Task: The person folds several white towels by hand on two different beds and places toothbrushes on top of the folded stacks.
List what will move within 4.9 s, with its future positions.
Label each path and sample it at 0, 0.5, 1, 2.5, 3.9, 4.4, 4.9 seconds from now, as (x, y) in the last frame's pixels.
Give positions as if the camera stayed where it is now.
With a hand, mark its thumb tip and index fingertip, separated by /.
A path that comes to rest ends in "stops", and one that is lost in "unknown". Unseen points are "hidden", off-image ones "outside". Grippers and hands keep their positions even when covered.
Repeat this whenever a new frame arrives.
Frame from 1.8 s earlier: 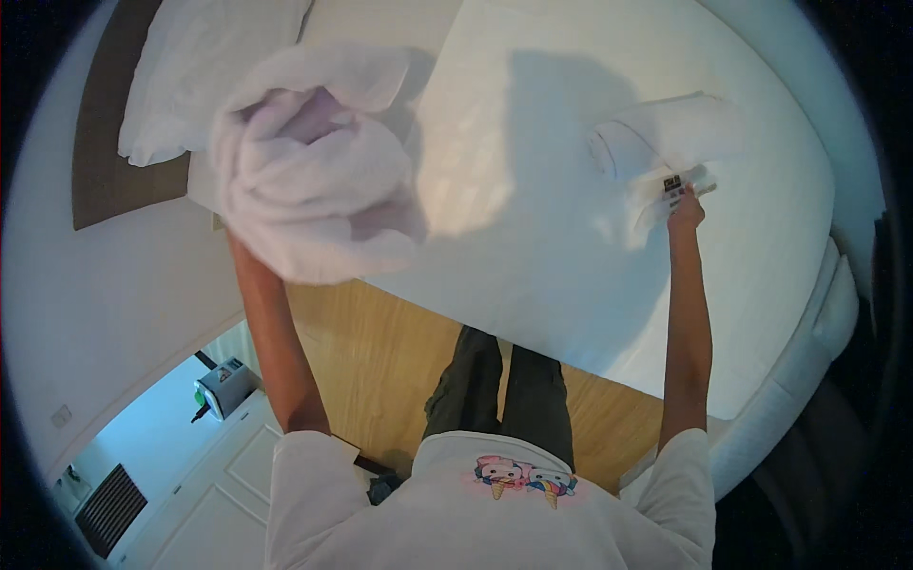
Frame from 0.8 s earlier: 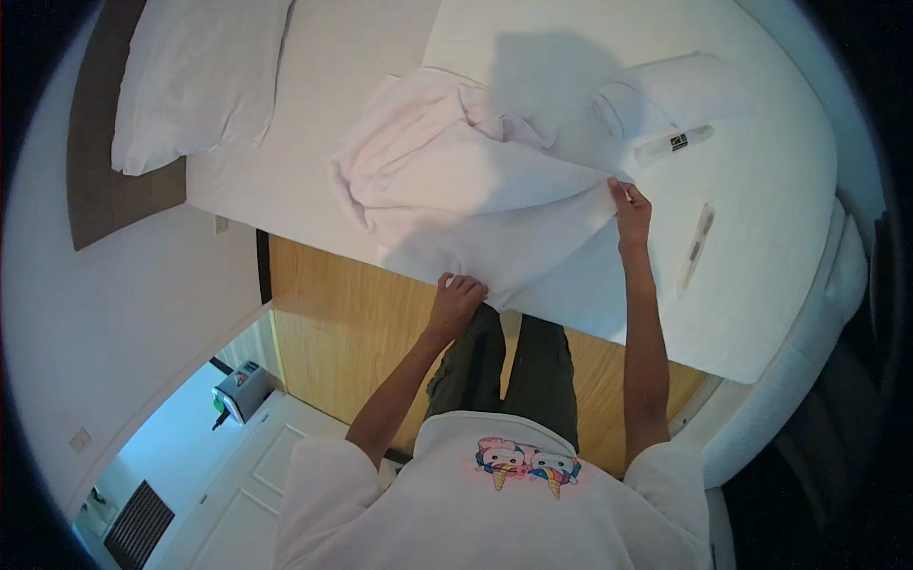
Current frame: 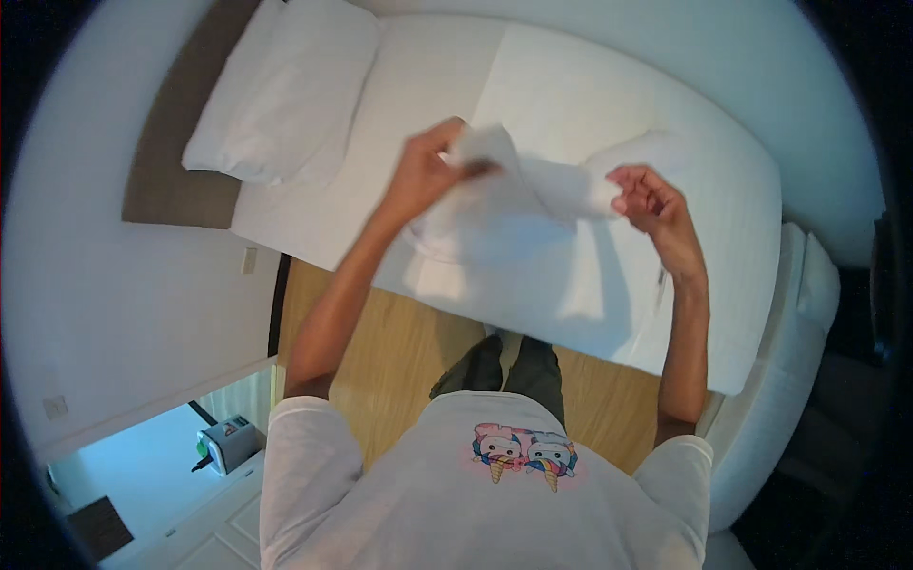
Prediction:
large white towel: (506, 199) (323, 160) (408, 320) (353, 180) (386, 220) (414, 268) (463, 294)
left hand: (488, 175)/(482, 145) (66, 141)/(89, 140) unknown

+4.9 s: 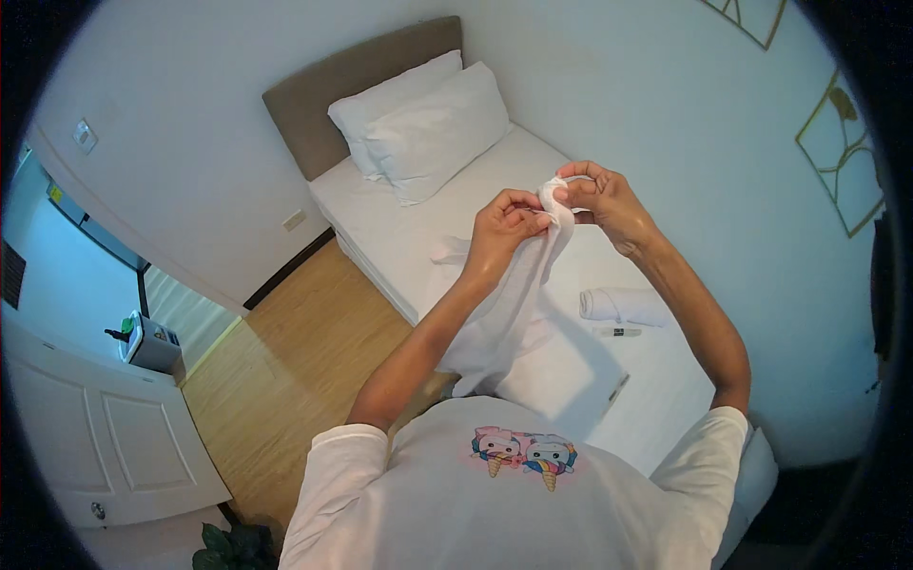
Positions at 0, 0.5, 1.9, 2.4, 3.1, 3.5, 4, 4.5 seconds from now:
large white towel: (506, 306) (508, 297) (585, 102) (749, 267) (773, 385) (643, 400) (629, 386) (608, 387)
left hand: (541, 208)/(539, 206) (556, 181)/(551, 183) outside outside (684, 171)/(694, 170) (504, 331)/(512, 334) (518, 337)/(522, 336) (611, 295)/(604, 280)
right hand: (560, 189)/(562, 178) (576, 191)/(574, 184) (859, 220)/(861, 215) unknown

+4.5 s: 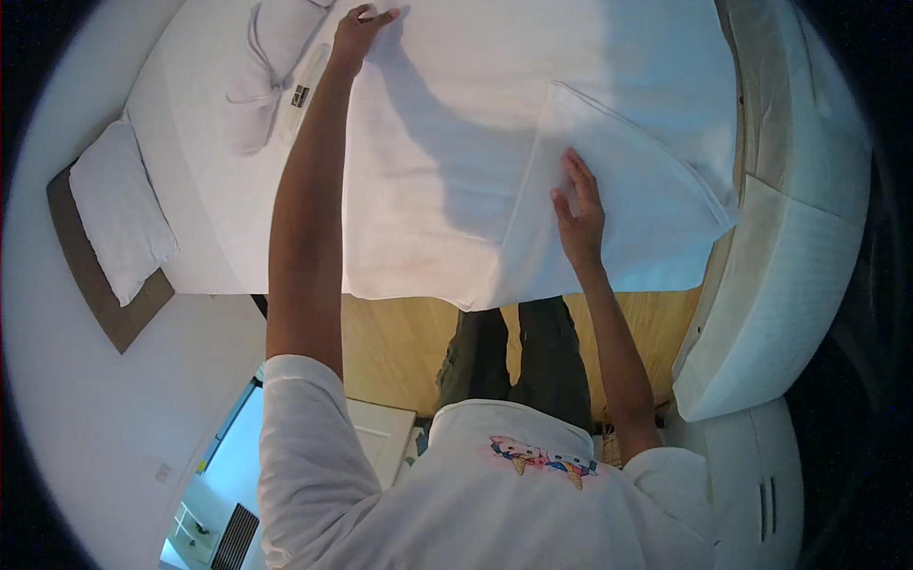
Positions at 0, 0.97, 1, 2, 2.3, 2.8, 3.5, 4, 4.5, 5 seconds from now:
large white towel: (542, 157) (585, 196) (588, 201) hidden (569, 147) (542, 164) (536, 170) (542, 172) (536, 150) (543, 124)
left hand: (391, 15)/(366, 6) (558, 139)/(572, 105) (564, 138)/(572, 98) unknown
right hand: (556, 183)/(564, 154) (619, 266)/(633, 263) (623, 268)/(639, 267) unknown

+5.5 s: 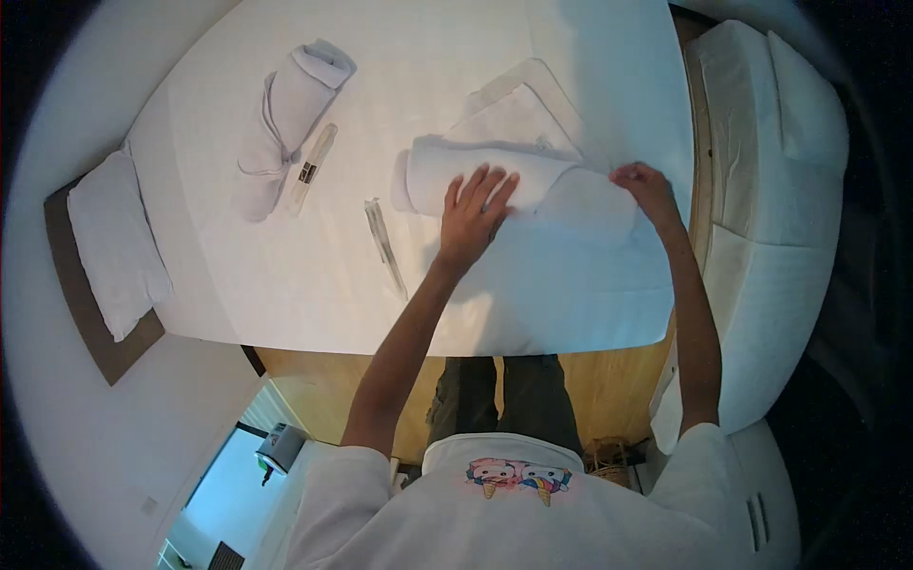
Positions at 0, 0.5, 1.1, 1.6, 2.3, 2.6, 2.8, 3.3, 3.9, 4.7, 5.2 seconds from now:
large white towel: (516, 168) (510, 138) (510, 151) (512, 145) (506, 146) (519, 124) (509, 132) (508, 131) (504, 124) (523, 204) (520, 215)
left hand: (511, 212)/(515, 178) (538, 145)/(521, 120) (518, 176)/(510, 154) (518, 141)/(508, 134) (518, 124)/(513, 125) (477, 153)/(431, 97) (432, 147)/(396, 121) (492, 136)/(470, 102) (523, 109)/(503, 88) (460, 208)/(465, 203) (506, 224)/(490, 220)
right hand: (610, 175)/(612, 174) (522, 86)/(529, 75) (541, 184)/(533, 173) (555, 117)/(551, 110) (522, 122)/(521, 106) (563, 97)/(564, 82) (614, 148)/(626, 110) (580, 127)/(595, 101) (576, 109)/(588, 86) (624, 227)/(630, 213) (590, 256)/(594, 245)

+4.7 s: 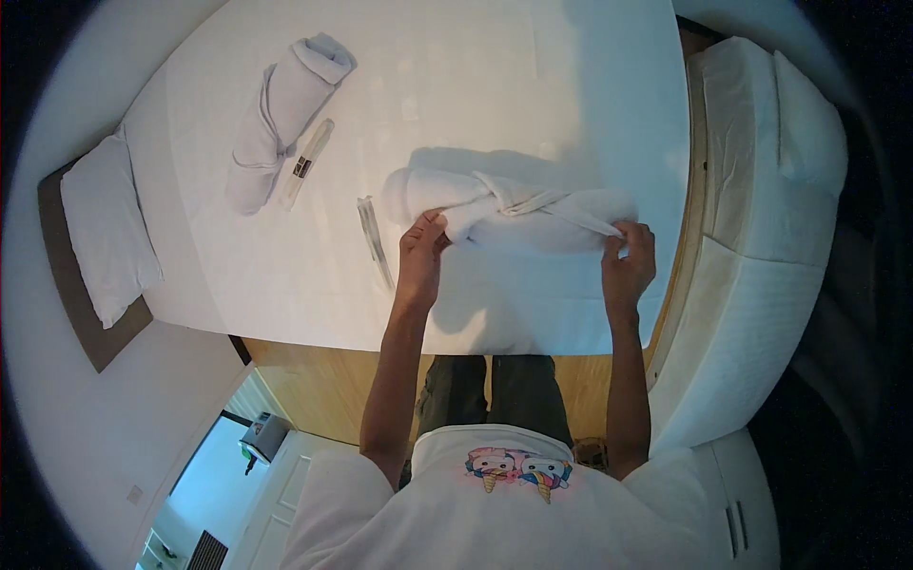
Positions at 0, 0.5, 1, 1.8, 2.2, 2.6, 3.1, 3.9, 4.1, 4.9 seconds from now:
large white towel: (511, 211) (506, 222) (496, 284) (452, 287) (453, 299) (444, 291) (456, 286) (384, 434) (376, 517) (461, 248)
left hand: (447, 213)/(452, 208) (492, 231)/(476, 225) (396, 257)/(391, 254) (284, 279)/(291, 275) (271, 297)/(287, 283) (231, 334)/(238, 327) (375, 200)/(364, 168) (116, 336)/(131, 310) (84, 355)/(90, 327) (326, 368)/(313, 354)
right hand: (610, 238)/(617, 226) (574, 265)/(578, 256) (610, 328)/(616, 324) (603, 344)/(604, 328) (607, 239)/(623, 233) (657, 355)/(654, 342) (615, 364)/(618, 349) (781, 407)/(782, 368) (836, 433)/(846, 391) (722, 294)/(723, 287)

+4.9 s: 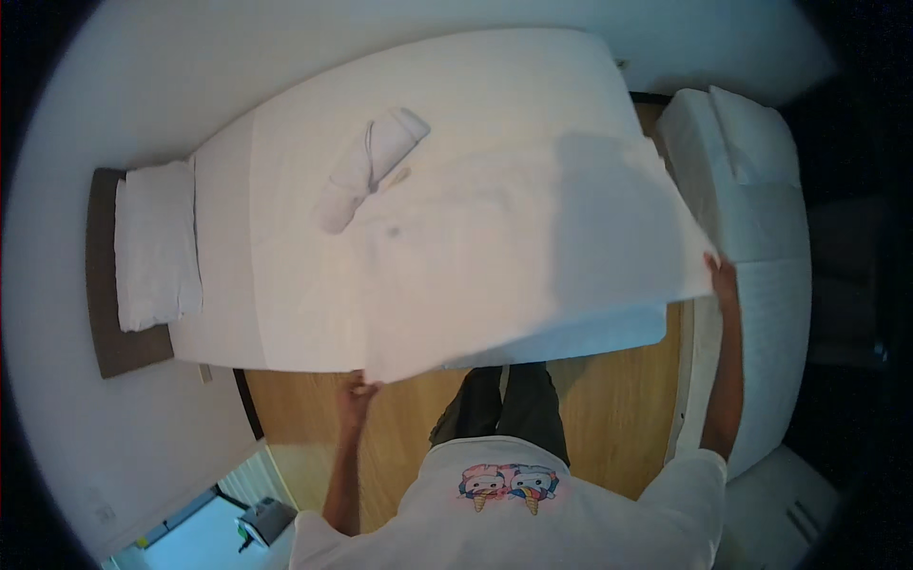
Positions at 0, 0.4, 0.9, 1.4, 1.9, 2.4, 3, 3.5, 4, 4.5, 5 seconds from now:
large white towel: (521, 249) (529, 278) (531, 262) (524, 251) (522, 254) (545, 253) (671, 140) (576, 243) (565, 261) (568, 262) (588, 223)
left hand: (388, 381)/(375, 369) (422, 333)/(403, 328) (406, 271)/(396, 268) (379, 256)/(373, 258) (393, 242)/(382, 237) (535, 207)/(521, 184) outside (499, 314)/(483, 287) (469, 345)/(473, 335) (503, 270)/(492, 244) (501, 154)/(490, 150)
right hand: (717, 259)/(718, 261) (668, 276)/(674, 267) (636, 199)/(647, 190) (626, 170)/(633, 168) (640, 168)/(649, 164) (598, 321)/(599, 322) (831, 207)/(824, 182) (628, 329)/(631, 320) (621, 371)/(625, 359) (619, 371)/(612, 363) (700, 196)/(688, 197)

